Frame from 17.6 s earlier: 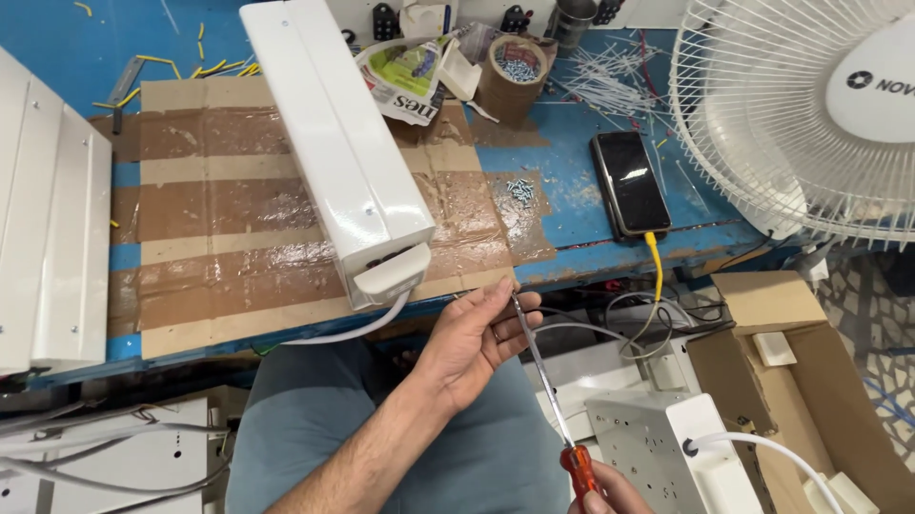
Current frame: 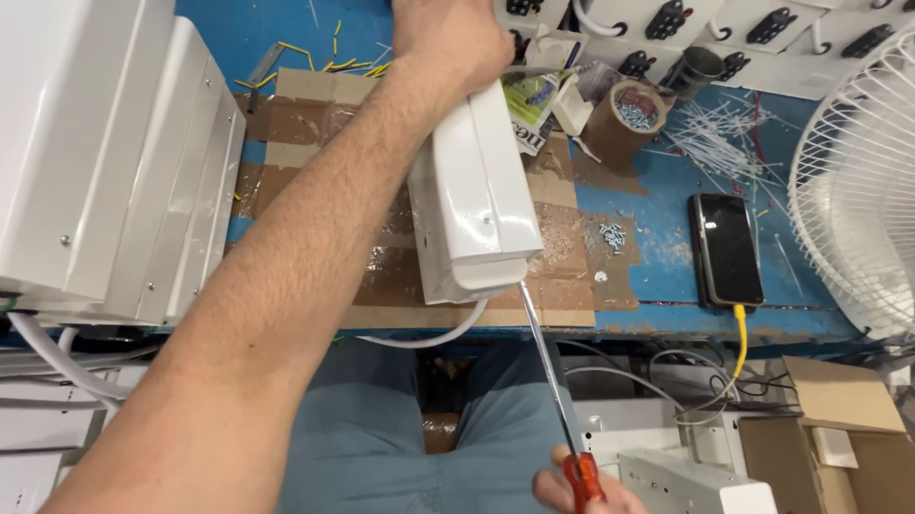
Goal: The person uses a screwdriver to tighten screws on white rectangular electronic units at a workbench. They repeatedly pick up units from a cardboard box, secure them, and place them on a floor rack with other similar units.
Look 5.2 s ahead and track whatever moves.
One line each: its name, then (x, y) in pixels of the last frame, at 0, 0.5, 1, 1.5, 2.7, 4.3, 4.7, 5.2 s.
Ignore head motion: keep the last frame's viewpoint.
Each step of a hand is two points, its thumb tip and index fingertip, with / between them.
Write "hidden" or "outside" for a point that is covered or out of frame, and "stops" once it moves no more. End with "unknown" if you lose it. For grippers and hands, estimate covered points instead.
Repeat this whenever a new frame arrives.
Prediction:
left hand: (491, 30)/(480, 15) (492, 33)/(480, 26) (495, 44)/(480, 32) (498, 38)/(484, 36) (490, 37)/(478, 37) (496, 33)/(475, 30) (497, 33)/(479, 17) (491, 32)/(471, 19)

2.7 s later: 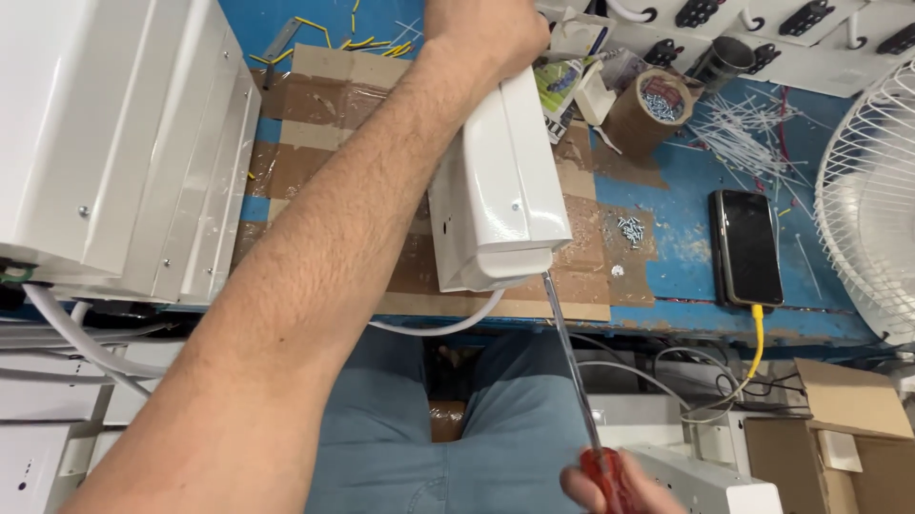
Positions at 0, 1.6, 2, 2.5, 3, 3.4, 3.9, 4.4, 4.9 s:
long screwdriver with red handle: (588, 414) (592, 409) (583, 412) (588, 418) (511, 425) (512, 419) (500, 420) (500, 422) (602, 403)
left hand: (525, 22)/(512, 21) (531, 17)/(509, 14) (534, 17)/(515, 0) (527, 16)/(506, 2) (522, 21)/(511, 3) (522, 21)/(506, 23) (524, 21)/(503, 18) (525, 30)/(516, 35) unknown
right hand: (618, 453)/(579, 477) (628, 450)/(602, 446) (610, 473)/(588, 451) (600, 488)/(618, 448) (534, 492)/(539, 455) (534, 479)/(536, 449) (522, 483)/(519, 452) (532, 461)/(486, 468) (631, 437)/(604, 438)

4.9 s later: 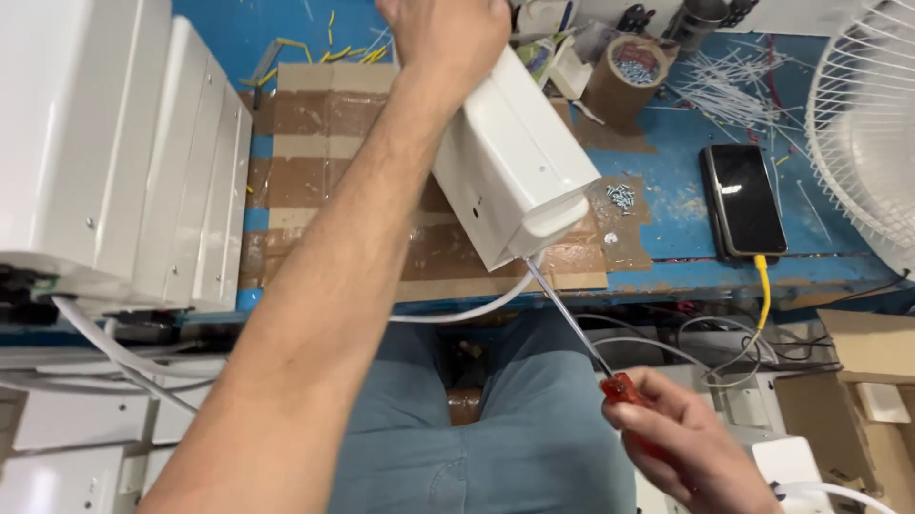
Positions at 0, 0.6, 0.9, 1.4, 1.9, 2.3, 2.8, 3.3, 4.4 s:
white rectangular electronic unit with cable: (486, 139) (491, 118) (494, 121) (496, 122) (491, 115) (502, 103) (513, 100) (510, 100) (490, 102)
long screwdriver with red handle: (605, 368) (592, 372) (592, 373) (664, 350) (674, 344) (684, 334) (670, 354) (664, 353) (662, 344)
right hand: (635, 397)/(611, 403) (617, 383)/(599, 396) (621, 393)/(600, 399) (682, 397)/(699, 360) (724, 375)/(715, 358) (696, 373)/(726, 343) (717, 362)/(691, 388) (700, 375)/(696, 356) (675, 402)/(682, 375)

